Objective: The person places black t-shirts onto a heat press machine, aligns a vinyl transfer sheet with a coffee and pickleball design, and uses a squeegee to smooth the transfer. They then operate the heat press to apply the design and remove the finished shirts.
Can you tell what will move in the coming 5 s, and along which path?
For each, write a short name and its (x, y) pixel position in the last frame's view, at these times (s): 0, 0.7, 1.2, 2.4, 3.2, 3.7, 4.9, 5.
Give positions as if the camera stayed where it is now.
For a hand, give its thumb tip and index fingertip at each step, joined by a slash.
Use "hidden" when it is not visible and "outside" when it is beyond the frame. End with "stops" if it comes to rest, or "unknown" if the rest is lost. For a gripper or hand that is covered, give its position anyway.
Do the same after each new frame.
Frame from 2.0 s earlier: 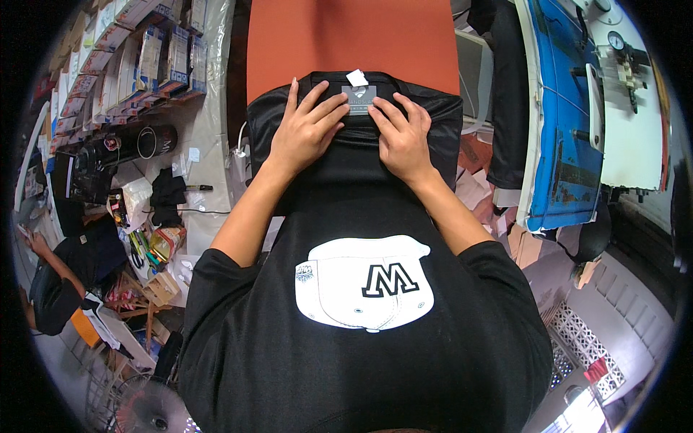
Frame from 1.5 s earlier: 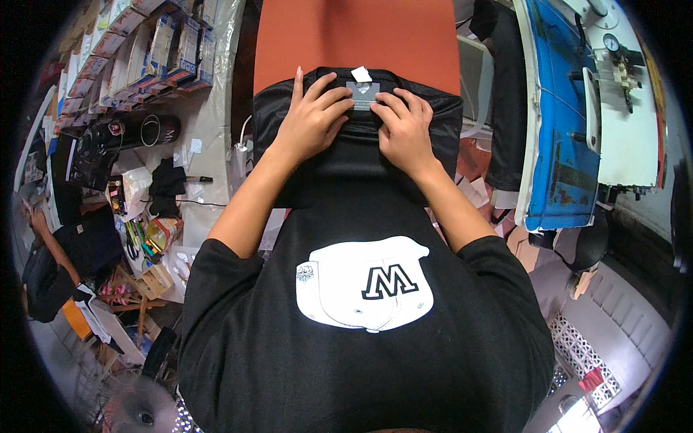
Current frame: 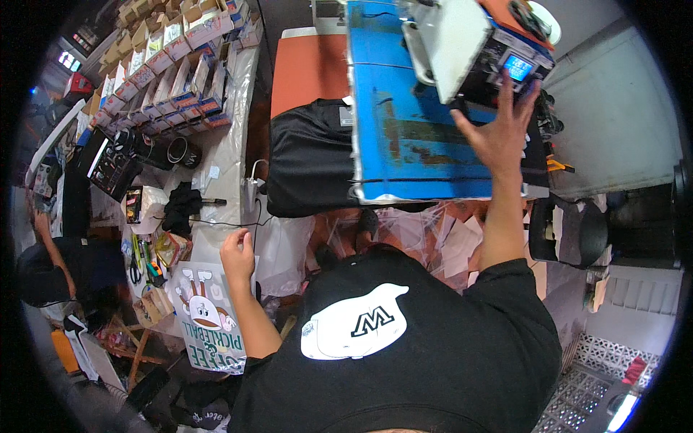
blue heat press head: (444, 103) (367, 105) stops
black t-shirt with coffee print: (535, 152) (535, 152) (525, 130) outside (488, 408) (487, 407) hidden hidden
left hand: (246, 235)/(245, 231) (325, 265)/(323, 263) (435, 163)/(434, 164) (576, 421)/(571, 429) (476, 392)/(476, 401) (445, 334)/(440, 330) (392, 324)/(414, 313) (386, 322)/(409, 313)
right hand: (456, 113)/(505, 69) (490, 132)/(506, 116) (544, 166)/(542, 163) outside (439, 354)/(432, 349) (439, 245)/(439, 242) (385, 335)/(373, 331) (378, 336)/(365, 328)

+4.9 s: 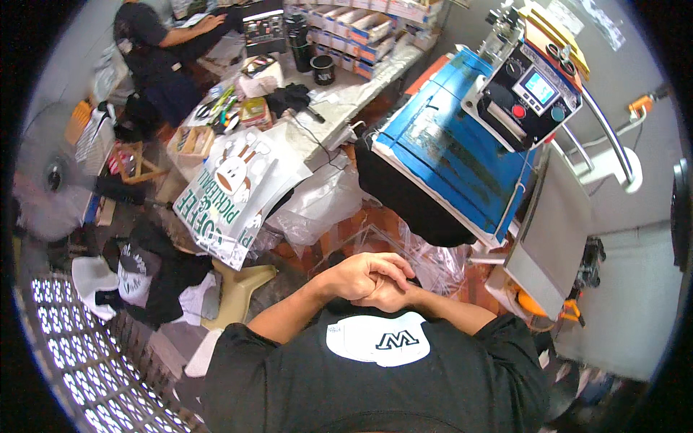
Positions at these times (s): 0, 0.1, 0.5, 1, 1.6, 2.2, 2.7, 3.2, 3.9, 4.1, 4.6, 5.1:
blue heat press head: (471, 135) (471, 135) (471, 135) (471, 135) (471, 135) (475, 128) (477, 128) (474, 127) (525, 179) (548, 199) (568, 233) (566, 236)
small red square pad: hidden hidden hidden hidden hidden hidden hidden hidden hidden hidden (481, 129) (567, 260)
left hand: (378, 287)/(404, 290) (375, 282)/(400, 286) (397, 262)/(390, 252) (443, 295)/(423, 286) (450, 237)/(446, 236) (492, 244)/(516, 205) (495, 244)/(515, 195) (498, 239)/(521, 195) (483, 152)/(486, 147) (438, 108)/(438, 103) (482, 117)/(482, 115) (501, 148)/(502, 151)
right hand: (357, 302)/(350, 292) (352, 297)/(347, 284) (384, 252)/(396, 211) (431, 292)/(399, 233) (479, 180)/(484, 157) (466, 119)/(475, 118) (473, 120)/(472, 116) (470, 115)/(468, 113) (537, 179)/(546, 198) (567, 216)/(572, 226) (589, 257)/(594, 264) (590, 259)/(595, 269)

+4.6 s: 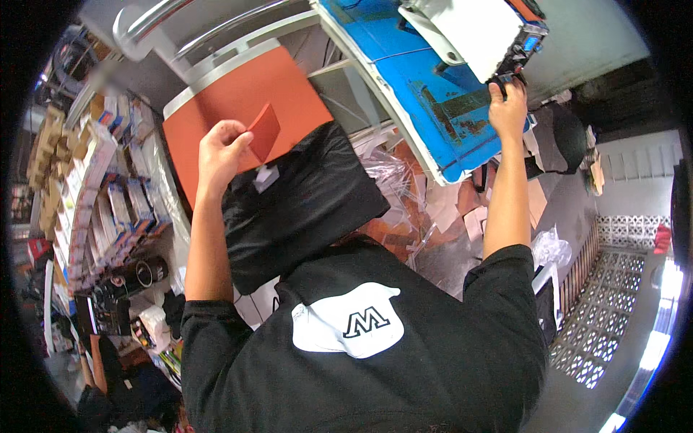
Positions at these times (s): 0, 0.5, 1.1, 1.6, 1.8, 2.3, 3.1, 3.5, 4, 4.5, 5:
plain black t-shirt: (303, 206) (303, 206) (287, 214) (286, 232) (253, 193) (269, 169) (266, 160) (266, 164) (264, 166) (265, 164) (272, 175)
blue heat press head: (439, 70) (442, 78) (431, 49) stops
small red square pad: (263, 133) (474, 108) stops
small grey neck label transfer: (265, 180) (262, 180) (259, 179) (262, 221) (215, 141) (215, 85) (205, 72) (201, 75) (200, 79) (202, 80) (206, 76)
left hand: (250, 135)/(247, 132) (301, 139)/(304, 136) (198, 231)/(194, 228) (179, 274)/(178, 270) (130, 215)/(132, 211) (158, 128)/(159, 129) (228, 261)/(227, 261) (231, 271)/(230, 271) (212, 268)/(224, 262) (219, 272)/(223, 270) (219, 274)/(227, 271)
right hand: (490, 81)/(500, 77) (493, 82)/(507, 83) (361, 124)/(360, 119) (398, 141)/(394, 139) (373, 69)/(372, 68) (296, 42)/(294, 45) (369, 174)/(372, 175) (383, 181)/(383, 183) (373, 171)/(372, 173) (380, 171)/(378, 174) (386, 171)/(382, 174)

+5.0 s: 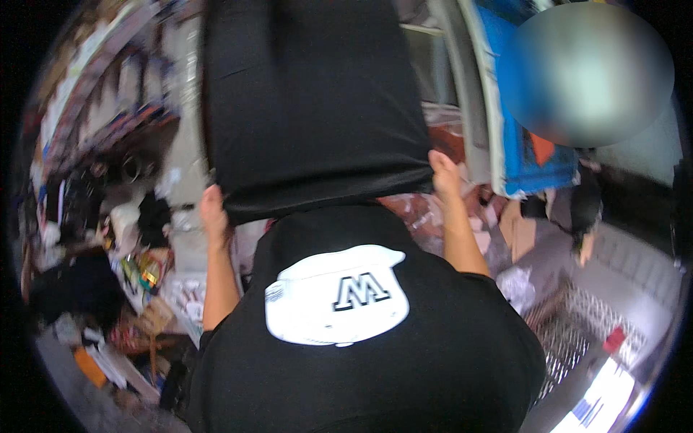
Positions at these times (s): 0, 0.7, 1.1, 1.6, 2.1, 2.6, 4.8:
plain black t-shirt: (316, 103) (314, 79) (313, 71) (308, 73) (307, 59) (310, 64) (331, 171)
left hand: (215, 187)/(225, 185) (210, 113)/(238, 111) (207, 25)/(219, 26) (217, 24)/(222, 25) outside (215, 6)/(210, 7) (153, 333)/(153, 332)
right hand: (432, 153)/(425, 153) (421, 79)/(393, 84) (416, 10)/(414, 13) (406, 7)/(411, 7) outside outside unknown

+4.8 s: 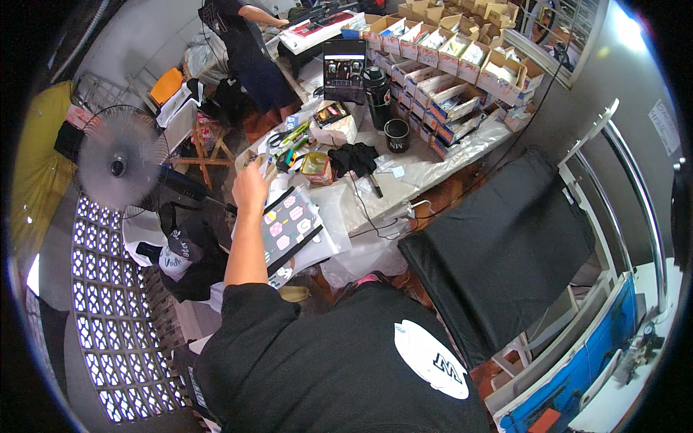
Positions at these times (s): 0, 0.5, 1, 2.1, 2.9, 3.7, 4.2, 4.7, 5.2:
coffee pickleball transfer sheet: (260, 179) (499, 223) (519, 228) (515, 243) (511, 245) (510, 252) (511, 252) (511, 252) (504, 254)
black-handled scissors: hidden hidden hidden (463, 345) (456, 345) (469, 335) (477, 332) (488, 328) (506, 319)
left hand: (261, 175)/(260, 174) (496, 172)/(494, 174) (482, 176)/(482, 175) (492, 300)/(513, 293) (488, 312)/(503, 309) (487, 318)/(492, 319) (488, 320)/(494, 322) (486, 322)/(493, 324) (474, 322)/(482, 325)

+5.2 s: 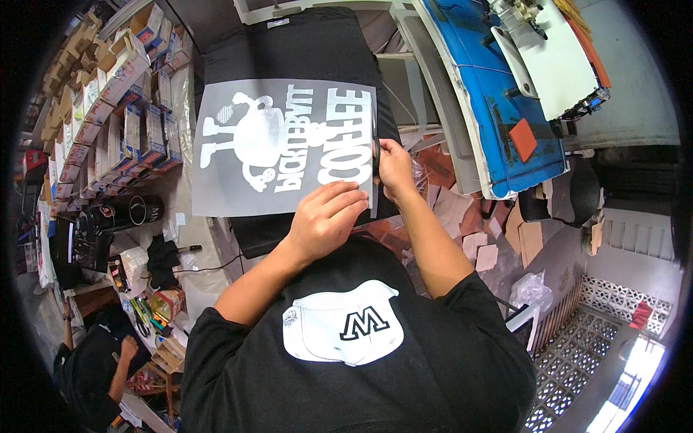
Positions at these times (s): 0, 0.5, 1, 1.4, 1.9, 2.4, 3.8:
coffee pickleball transfer sheet: (285, 146) (284, 152) (289, 105) (289, 114) (292, 115) (286, 120) (284, 142)
black-handled scissors: (376, 149) (381, 135) (373, 215) (363, 209) (363, 191) (361, 172) (360, 146)
left hand: (355, 210)/(361, 203) (337, 189)/(312, 163) (299, 144)/(290, 119) (345, 172)/(350, 158) (346, 172)/(352, 165) (342, 179)/(348, 172) (338, 210)/(344, 201)
right hand: (371, 144)/(368, 145) (378, 132)/(380, 133) (372, 227)/(366, 218) (356, 210)/(357, 205) (357, 189)/(357, 193) (356, 172)/(353, 171) (353, 135)/(353, 139)

